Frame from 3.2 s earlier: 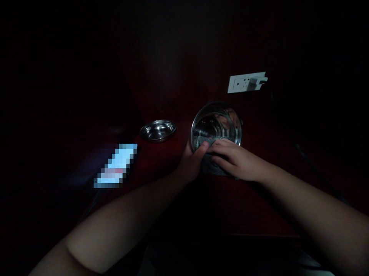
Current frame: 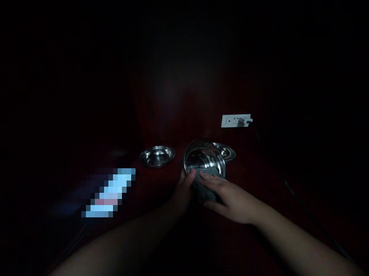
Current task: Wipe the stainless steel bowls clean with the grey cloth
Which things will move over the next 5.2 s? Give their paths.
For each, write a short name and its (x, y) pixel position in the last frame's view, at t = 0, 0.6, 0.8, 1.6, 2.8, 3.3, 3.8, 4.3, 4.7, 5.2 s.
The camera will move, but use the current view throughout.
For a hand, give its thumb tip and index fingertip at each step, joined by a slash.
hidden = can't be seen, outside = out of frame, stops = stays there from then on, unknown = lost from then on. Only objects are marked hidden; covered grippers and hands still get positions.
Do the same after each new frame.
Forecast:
grey cloth: (205, 186) (203, 187) (205, 187) (207, 181) (211, 181) (213, 187) (208, 190) (211, 186) (210, 186) (209, 185)
left hand: (194, 169)/(197, 163) (196, 170)/(204, 168) (195, 168)/(203, 165) (209, 185)/(205, 165) (208, 187)/(208, 172) (206, 187)/(205, 170) (202, 181)/(203, 174) (200, 177)/(203, 170) (196, 170)/(203, 168) (203, 179)/(203, 171)
right hand: (206, 206)/(197, 179) (208, 196)/(196, 181) (209, 193)/(197, 183) (210, 189)/(202, 175) (212, 186)/(205, 178) (209, 193)/(203, 196) (209, 203)/(198, 188) (210, 198)/(201, 181) (210, 197)/(202, 181) (208, 192)/(201, 177)

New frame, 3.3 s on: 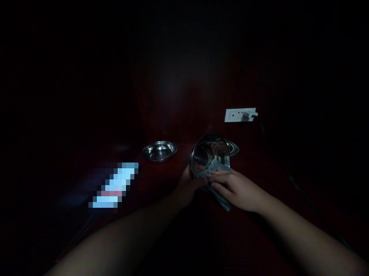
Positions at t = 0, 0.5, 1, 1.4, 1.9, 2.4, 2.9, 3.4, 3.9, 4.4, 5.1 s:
left hand: (209, 180)/(207, 164) (204, 175)/(205, 168) (203, 171)/(206, 164) (198, 164)/(205, 163) (206, 172)/(205, 165) (202, 169)/(205, 165) (202, 168)/(210, 170) (205, 171)/(208, 167) (200, 166)/(205, 167) (198, 163)/(207, 168) (200, 166)/(207, 168)
right hand: (212, 186)/(205, 190) (211, 196)/(200, 181) (212, 192)/(203, 175) (212, 191)/(204, 175) (211, 185)/(203, 171) (209, 194)/(203, 174) (211, 203)/(204, 183) (209, 200)/(203, 179) (217, 198)/(202, 181) (212, 192)/(206, 185) (210, 185)/(205, 178)

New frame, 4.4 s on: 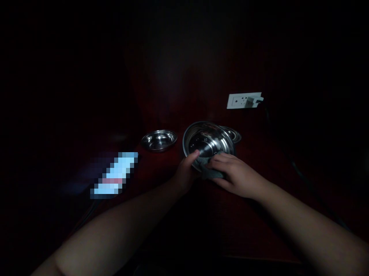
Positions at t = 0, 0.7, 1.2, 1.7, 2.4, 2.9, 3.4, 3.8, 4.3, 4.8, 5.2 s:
deep stainless steel bowl: (208, 148) (210, 148) (211, 147) (215, 149) (224, 155) (218, 153) (211, 147) stops
grey cloth: (212, 168) (211, 169) (211, 170) (212, 176) (219, 152) (221, 154) (217, 163) (217, 171) (215, 176) stops
left hand: (198, 150)/(207, 155) (201, 153)/(207, 155) (199, 150)/(209, 152) (204, 156)/(210, 157) (206, 159)/(214, 153) (208, 159)/(208, 146) (201, 154)/(203, 147) (195, 152)/(202, 151) stops
right hand: (212, 178)/(206, 172) (210, 172)/(205, 165) (211, 184)/(204, 172) (212, 182)/(204, 174) (212, 169)/(201, 150) (217, 159)/(214, 151) (214, 165)/(210, 167) (212, 173)/(206, 172) (212, 179)/(202, 173) (212, 179)/(199, 170) (212, 179)/(199, 168)

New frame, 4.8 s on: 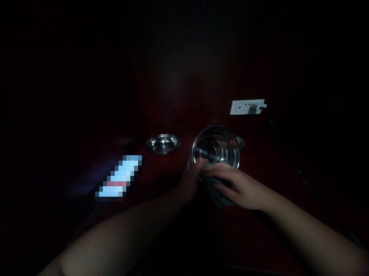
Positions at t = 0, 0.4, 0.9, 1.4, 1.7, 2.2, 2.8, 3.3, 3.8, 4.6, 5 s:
grey cloth: (219, 186) (217, 185) (218, 184) (218, 184) (217, 184) (217, 184) (216, 182) (217, 173) stops
left hand: (200, 158)/(207, 158) (199, 157)/(207, 157) (199, 158)/(210, 160) (199, 157)/(210, 161) (200, 157)/(209, 160) (198, 157)/(209, 161) (198, 156)/(207, 157) (201, 158)/(212, 158) (201, 158)/(213, 158) (211, 167)/(212, 158) (211, 165)/(211, 156)
right hand: (215, 186)/(202, 176) (215, 185)/(202, 174) (219, 177)/(208, 169) (219, 180)/(206, 171) (219, 181)/(207, 174) (219, 182)/(207, 177) (217, 182)/(206, 176) (216, 177)/(209, 170) stops

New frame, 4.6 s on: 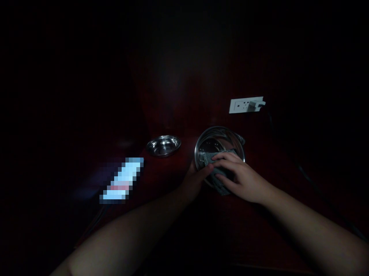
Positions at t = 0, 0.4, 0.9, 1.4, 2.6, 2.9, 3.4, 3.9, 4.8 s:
grey cloth: (220, 172) (219, 174) (218, 174) (218, 175) (218, 176) (218, 176) (218, 176) (218, 176) (219, 161)
left hand: (212, 166)/(213, 157) (212, 164)/(212, 155) (211, 163)/(213, 158) (211, 163)/(213, 158) (210, 163)/(211, 156) (211, 163)/(212, 157) (210, 163)/(212, 157) (210, 163)/(212, 156) (217, 171)/(211, 150)
right hand: (218, 175)/(210, 168) (218, 177)/(210, 170) (218, 178)/(209, 169) (218, 178)/(209, 170) (218, 179)/(209, 172) (218, 179)/(209, 172) (218, 179)/(209, 172) (218, 179)/(210, 173) (216, 177)/(210, 157)

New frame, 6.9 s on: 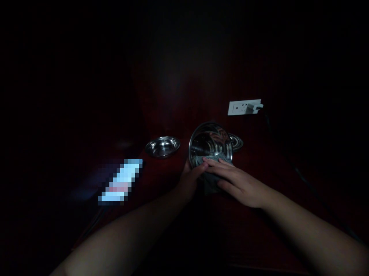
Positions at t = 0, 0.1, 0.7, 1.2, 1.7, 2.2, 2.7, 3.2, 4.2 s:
left hand: (205, 164)/(207, 158) (203, 161)/(208, 157) (195, 155)/(213, 158) (194, 153)/(215, 159) (195, 153)/(213, 156) (197, 155)/(210, 163) (197, 156)/(212, 162) (196, 155)/(211, 163) (202, 158)/(211, 161)

